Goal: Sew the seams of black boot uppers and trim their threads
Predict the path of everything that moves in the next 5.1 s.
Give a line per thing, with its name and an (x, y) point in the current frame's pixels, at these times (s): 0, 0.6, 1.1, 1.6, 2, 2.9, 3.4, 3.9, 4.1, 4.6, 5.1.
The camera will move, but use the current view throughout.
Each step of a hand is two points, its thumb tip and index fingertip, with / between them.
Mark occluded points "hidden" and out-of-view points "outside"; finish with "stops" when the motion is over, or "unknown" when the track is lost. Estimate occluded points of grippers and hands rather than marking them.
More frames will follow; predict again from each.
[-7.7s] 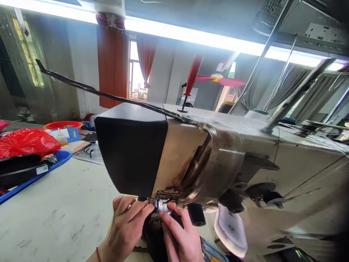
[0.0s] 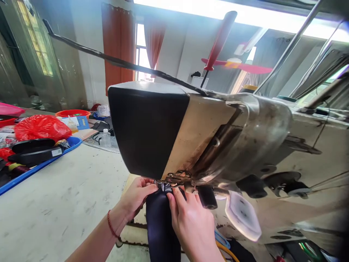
black leather boot upper: (161, 227) (165, 234) (100, 149) outside outside outside outside outside outside outside outside
scissors with yellow and green handles: (225, 251) (225, 251) (225, 251) (225, 251) (225, 251) outside outside outside outside outside outside
right hand: (172, 194)/(173, 189) (173, 195)/(171, 185) (173, 237)/(162, 227) outside outside outside outside outside outside outside outside

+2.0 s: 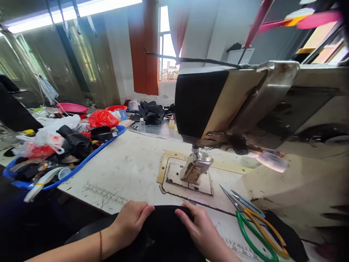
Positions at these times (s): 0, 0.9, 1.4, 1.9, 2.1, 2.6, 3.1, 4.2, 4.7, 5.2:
black leather boot upper: (161, 234) (173, 245) (170, 252) (171, 252) (170, 250) (164, 241) (158, 234) (153, 230) (155, 232) (154, 233)
scissors with yellow and green handles: (250, 220) (243, 234) (229, 240) (224, 238) (218, 236) (207, 229) (200, 222) (182, 215) (186, 216) (185, 213)
thin black strip of trimmed material: hidden hidden hidden hidden hidden hidden (180, 193) (165, 177) stops
left hand: (151, 205)/(143, 221) (189, 221)/(191, 218) (186, 218)/(185, 223) (185, 217)/(187, 222) (186, 216)/(187, 221) (186, 209)/(185, 212) (180, 189)/(179, 195) (167, 169)/(166, 170) stops
right hand: (176, 207)/(181, 220) (238, 240)/(239, 227) (234, 241)/(238, 240) (232, 239)/(230, 238) (226, 237)/(224, 234) (217, 233)/(213, 229) (211, 224)/(205, 221) (195, 210)/(190, 212) (200, 220)/(193, 216) (201, 214)/(192, 212)

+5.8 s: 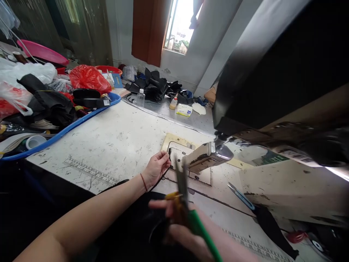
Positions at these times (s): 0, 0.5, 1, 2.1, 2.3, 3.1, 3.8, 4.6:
black leather boot upper: (143, 222) (155, 203) (157, 185) (156, 182) (156, 181) (156, 182) (158, 182) (160, 183)
scissors with yellow and green handles: (184, 204) (209, 218) (194, 246) (229, 220) (224, 217) (221, 214) (208, 216) (198, 209)
left hand: (174, 154)/(171, 157) (112, 210)/(122, 211) (168, 220)/(168, 220) (188, 216)/(187, 213) (186, 215)/(184, 214) (187, 213)/(186, 213) (191, 213)/(192, 211) (187, 209)/(190, 212)
right hand: (174, 223)/(167, 216) (181, 218)/(184, 214) (194, 228)/(195, 236) (236, 222)/(233, 217) (227, 219)/(227, 215) (224, 213)/(224, 211) (213, 212)/(212, 210) (202, 204)/(201, 201)

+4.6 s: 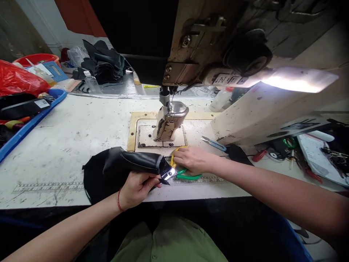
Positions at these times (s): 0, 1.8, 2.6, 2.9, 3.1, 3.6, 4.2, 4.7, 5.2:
black leather boot upper: (123, 167) (120, 163) (120, 163) (120, 161) (120, 160) (121, 161) (118, 161) stops
scissors with yellow and green handles: (176, 172) (162, 224) (155, 215) (155, 213) (155, 211) (149, 208) (139, 208) (137, 203) (136, 200)
left hand: (157, 179)/(160, 180) (125, 190)/(138, 177) (143, 185)/(136, 191) (132, 186)/(136, 191) (129, 186)/(132, 192) (129, 187)/(132, 191) (124, 187)/(128, 192) (122, 189)/(125, 196) (117, 188)/(121, 189)
right hand: (178, 166)/(177, 164) (166, 227)/(162, 252) (153, 218)/(157, 246) (154, 215)/(156, 248) (156, 209)/(159, 244) (149, 208)/(150, 239) (141, 203)/(134, 235) (139, 196)/(132, 225) (140, 192)/(133, 219)

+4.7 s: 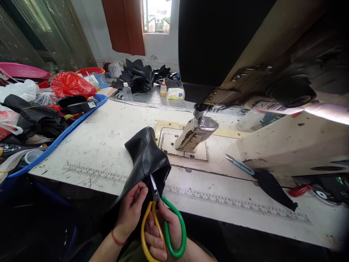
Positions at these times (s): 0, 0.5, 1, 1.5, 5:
scissors with yellow and green handles: (158, 204) (157, 200) (165, 220) (158, 218) hidden
left hand: (146, 187)/(147, 194) (142, 185)/(144, 187) (145, 176)/(151, 172) (146, 174)/(148, 171) (91, 135)/(94, 136)
right hand: (160, 199)/(151, 224) (161, 195)/(153, 219) (163, 216)/(162, 259) (154, 217)/(150, 253) unknown

